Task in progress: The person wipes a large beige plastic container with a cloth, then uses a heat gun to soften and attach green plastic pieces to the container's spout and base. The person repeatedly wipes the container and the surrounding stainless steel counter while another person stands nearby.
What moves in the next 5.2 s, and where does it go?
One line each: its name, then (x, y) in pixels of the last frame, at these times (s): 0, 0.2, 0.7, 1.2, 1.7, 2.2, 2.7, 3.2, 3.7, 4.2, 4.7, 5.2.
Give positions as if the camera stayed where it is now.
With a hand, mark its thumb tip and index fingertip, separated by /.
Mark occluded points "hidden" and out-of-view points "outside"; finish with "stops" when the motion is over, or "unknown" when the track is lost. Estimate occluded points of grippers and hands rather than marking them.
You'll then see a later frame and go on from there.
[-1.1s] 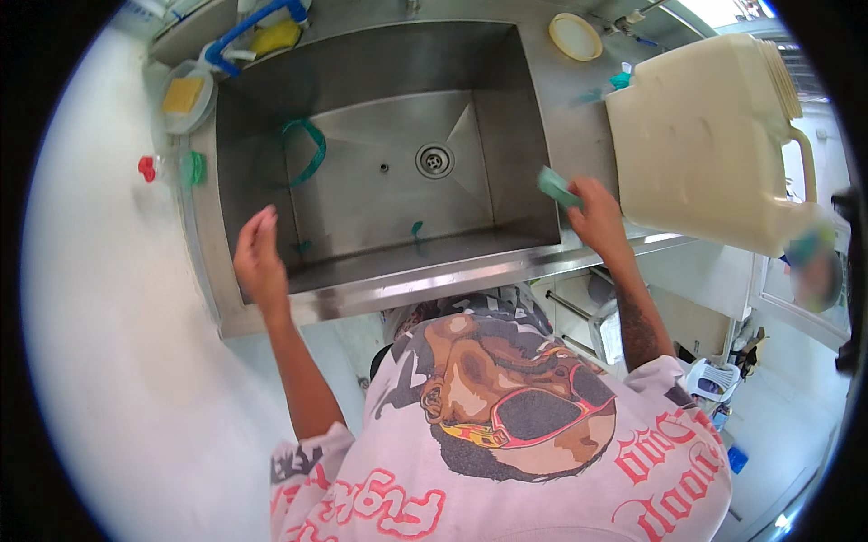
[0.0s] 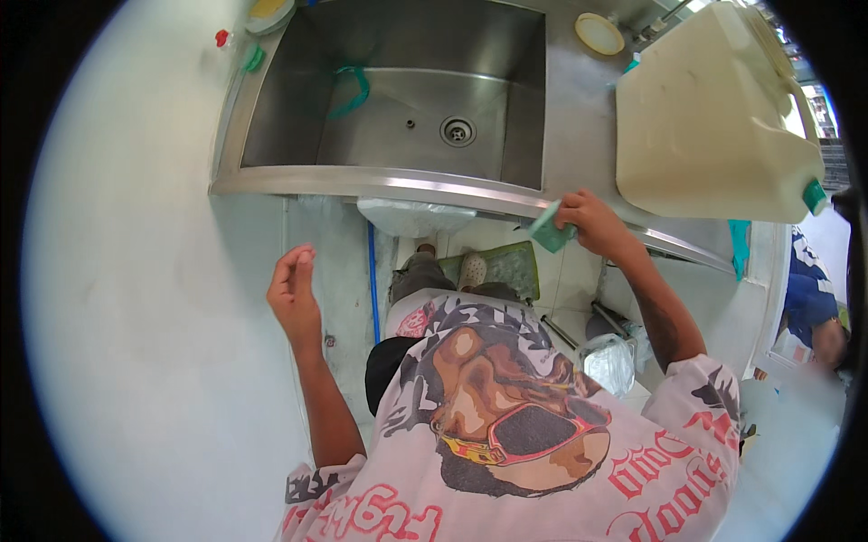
small green cloth: (551, 228) (536, 211) (419, 109) (434, 114) hidden hidden hidden outside outside stops
left hand: (300, 257)/(305, 248) (392, 209)/(395, 196) (389, 72)/(398, 67) (429, 91)/(427, 103) (393, 109)/(415, 123) (405, 142)/(410, 141) (415, 138)/(418, 141) (375, 110)/(367, 116) (367, 144)/(365, 137) (381, 116)/(393, 111) (394, 140)/(389, 125) (529, 132)/(525, 108)
right hand: (578, 227)/(559, 225) (564, 215)/(553, 198) (427, 135)/(427, 101) (422, 132)/(433, 124) (424, 152)/(432, 154) (429, 166)/(435, 167) (430, 175)/(440, 173) (512, 4)/outside (451, 170)/(451, 165) (514, 153)/(520, 146) (554, 248)/(557, 239) (680, 242)/(680, 236)

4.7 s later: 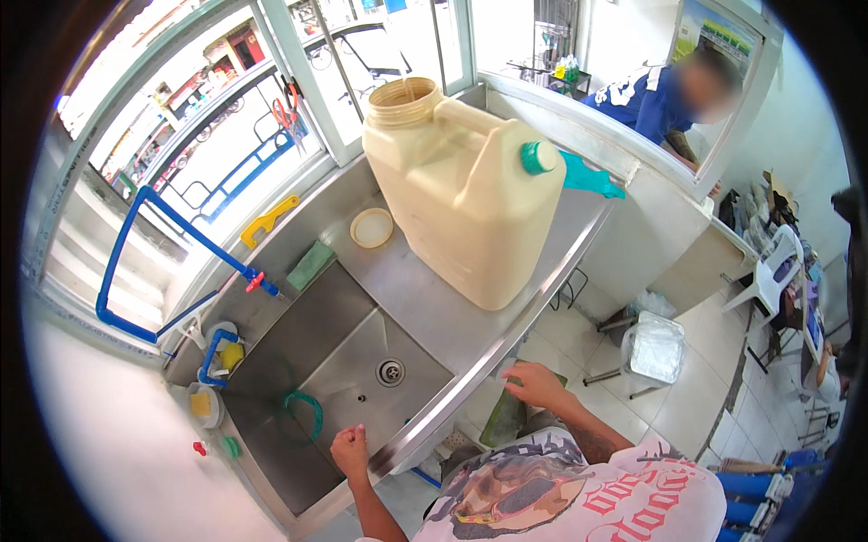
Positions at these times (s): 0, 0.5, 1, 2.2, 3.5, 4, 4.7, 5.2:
gray wiping cloth: hidden hidden hidden hidden (581, 272) (589, 222) (554, 167) (472, 147)
left hand: (363, 431)/(350, 424) (412, 358)/(395, 348) (348, 185)/(357, 181) (503, 431)/(500, 427) (558, 270)/(570, 251) (577, 216)/(576, 220) (597, 167)/(586, 153) (482, 142)/(433, 148)
right hand: (507, 386)/(504, 378) (559, 276)/(555, 272) (544, 254)/(541, 254) (554, 343)/(553, 339) (595, 219)/(594, 228) (576, 203)/(575, 218) (547, 165)/(521, 176) (431, 129)/(411, 111)

